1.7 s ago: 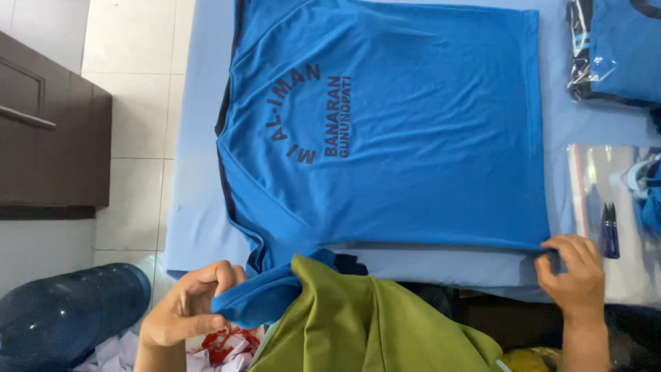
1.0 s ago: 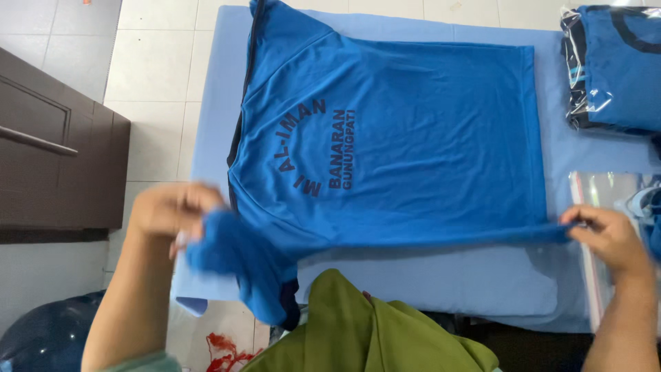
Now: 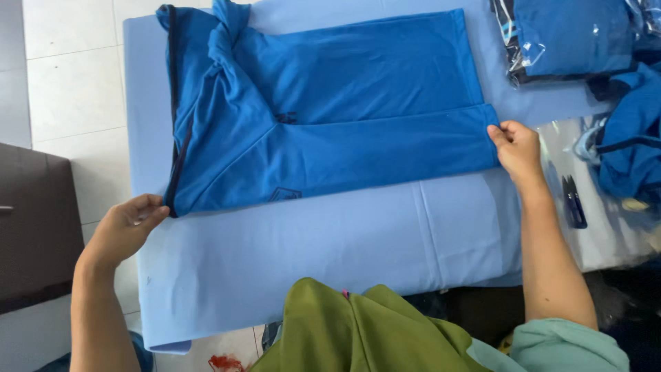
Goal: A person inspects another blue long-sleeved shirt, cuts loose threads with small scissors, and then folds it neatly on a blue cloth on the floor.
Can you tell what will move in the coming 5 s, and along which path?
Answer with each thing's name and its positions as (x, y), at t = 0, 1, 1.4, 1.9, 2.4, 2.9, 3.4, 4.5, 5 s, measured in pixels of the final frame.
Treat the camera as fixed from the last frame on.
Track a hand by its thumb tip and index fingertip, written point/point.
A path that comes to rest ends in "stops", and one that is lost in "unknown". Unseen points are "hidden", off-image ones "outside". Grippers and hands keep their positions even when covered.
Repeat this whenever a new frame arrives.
left hand: (167, 214)/(167, 212) (167, 240)/(172, 234) (168, 240)/(171, 236) (199, 217)/(193, 213) (151, 235)/(159, 232) (186, 203)/(188, 209) (42, 303)/(33, 316) (182, 190)/(176, 192) (173, 193)/(170, 202)
right hand: (492, 133)/(495, 140) (490, 139)/(500, 141) (490, 141)/(502, 143) (492, 140)/(501, 145) (493, 140)/(501, 145) (497, 144)/(501, 149) (497, 142)/(504, 145) (495, 144)/(501, 141) (452, 130)/(455, 131)

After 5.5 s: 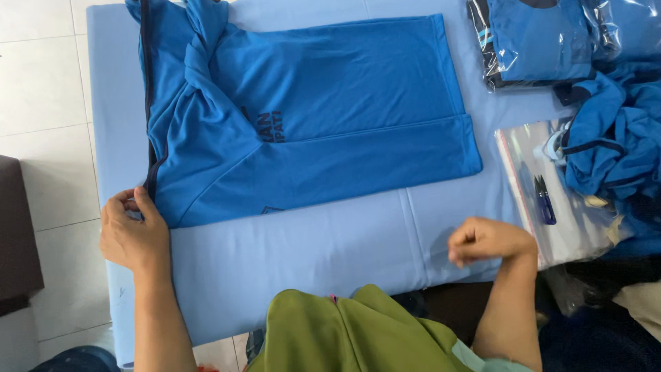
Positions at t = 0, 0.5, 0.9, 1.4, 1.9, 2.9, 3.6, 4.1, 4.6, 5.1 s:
blue long-sleeved shirt with dark lettering: (305, 119) (300, 118) (300, 158) (304, 174) (306, 168) (284, 181) (299, 177) (304, 174) (313, 171) (314, 170)
left hand: (136, 195)/(138, 203) (156, 171)/(142, 186) (128, 222)/(118, 231) (218, 234)/(203, 215) (260, 236)/(220, 199) (166, 266)/(142, 241) (170, 264)/(149, 236) stops
right hand: (451, 249)/(458, 264) (455, 147)/(477, 156) (488, 173)/(511, 183) (428, 184)/(435, 183) (282, 211)/(291, 210) (258, 57)/(259, 55) (420, 163)/(430, 150) (482, 179)/(471, 182) (436, 190)/(444, 190) (461, 193)/(459, 195)

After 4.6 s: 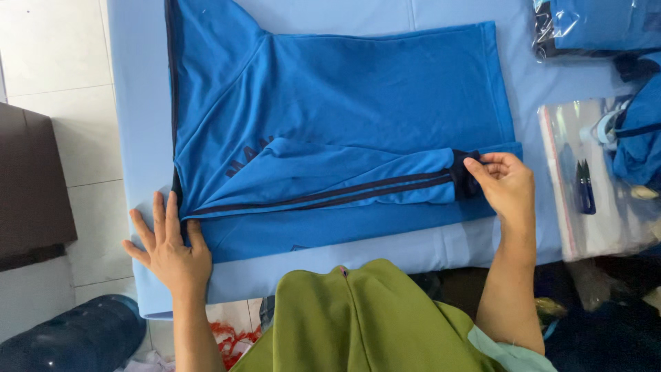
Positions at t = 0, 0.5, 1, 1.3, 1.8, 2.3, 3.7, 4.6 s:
left hand: (191, 229)/(173, 199) (190, 229)/(174, 199) (191, 229)/(173, 199) (190, 230)/(173, 200) (190, 230)/(174, 200) (202, 230)/(200, 209) (203, 246)/(224, 235) (193, 245)/(224, 243)
right hand: (466, 168)/(475, 168) (495, 173)/(492, 175) (462, 175)/(470, 166) (485, 173)/(486, 168) (477, 331)/(490, 334) (491, 178)/(494, 175) (481, 173)/(483, 174) (505, 169)/(504, 157)

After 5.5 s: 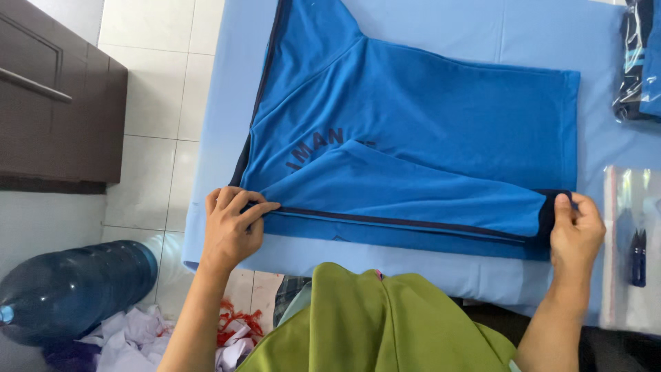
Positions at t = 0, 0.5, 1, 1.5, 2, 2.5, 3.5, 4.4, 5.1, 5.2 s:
blue long-sleeved shirt with dark lettering: (403, 150) (403, 153) (407, 158) (401, 155) (409, 151) (421, 154) (415, 167) (401, 173) stops
left hand: (255, 213)/(281, 212) (353, 199)/(341, 162) (191, 174)/(192, 165) (230, 190)/(227, 195) (330, 95)/(321, 62) (318, 9)/outside (155, 35)/outside (224, 46)/(223, 51) (210, 144)/(247, 140) (219, 118)/(235, 100)
right hand: (565, 203)/(565, 205) (478, 212)/(517, 187) (496, 209)/(537, 183) (497, 209)/(535, 184) (496, 210)/(535, 184) (497, 210)/(533, 187) (507, 211)/(532, 191) (605, 151)/(593, 150) (579, 177)/(560, 171) (536, 135)/(528, 125)

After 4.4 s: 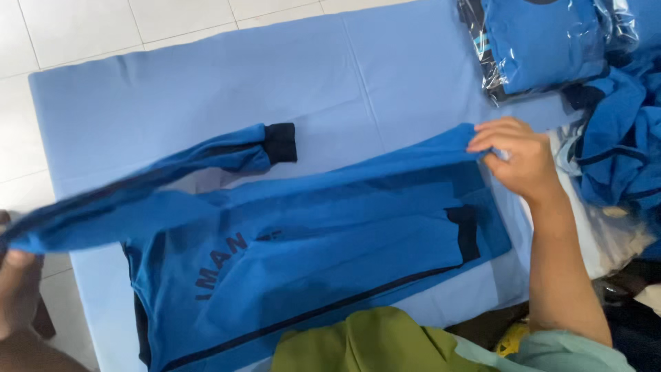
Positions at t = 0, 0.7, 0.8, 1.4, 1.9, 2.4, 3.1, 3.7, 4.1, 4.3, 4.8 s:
left hand: (44, 224)/(51, 221) (79, 341)/(127, 304) (78, 305)/(90, 271) (122, 272)/(116, 249) (178, 304)/(174, 290) (151, 354)/(177, 358) (185, 337)/(183, 329) (188, 339)/(184, 331) (187, 339)/(184, 333) (189, 339)/(185, 333) (198, 365)/(168, 351)
right hand: (482, 152)/(471, 157) (473, 178)/(456, 176) (415, 168)/(404, 163) (266, 191)/(248, 190) (316, 278)/(312, 255) (268, 291)/(264, 293) (223, 273)/(228, 275) (201, 334)/(212, 334) (232, 308)/(251, 312) (232, 315)/(251, 324) (432, 345)/(443, 352)

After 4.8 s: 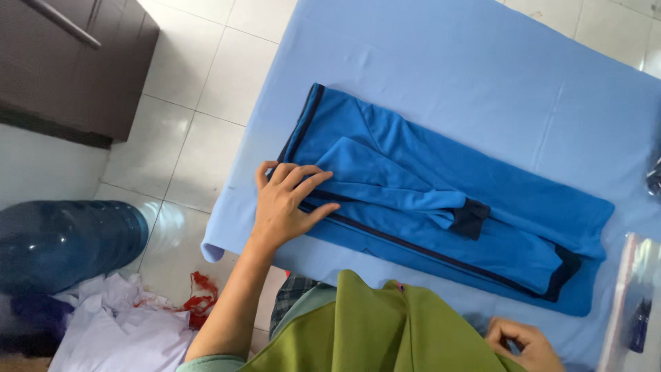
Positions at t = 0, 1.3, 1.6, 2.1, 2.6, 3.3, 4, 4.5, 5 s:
blue long-sleeved shirt with dark lettering: (442, 204) (451, 202) (447, 204) (440, 213) (430, 205) (422, 207) (411, 205) (408, 201) (427, 208)
left hand: (342, 207)/(331, 181) (320, 185)/(328, 190) (312, 195)/(320, 201) (315, 212)/(324, 212) (324, 111)/(306, 120) (316, 106)/(310, 108) (310, 107)/(301, 110) (301, 101)/(295, 108) (356, 147)/(357, 117)
right hand: (483, 341)/(489, 353) (644, 255)/(638, 245) (643, 266)/(632, 253) (620, 281)/(613, 266) (568, 231)/(586, 210) (583, 220)/(598, 207) (613, 216)/(615, 223) (606, 211)/(606, 222) (563, 220)/(583, 210)

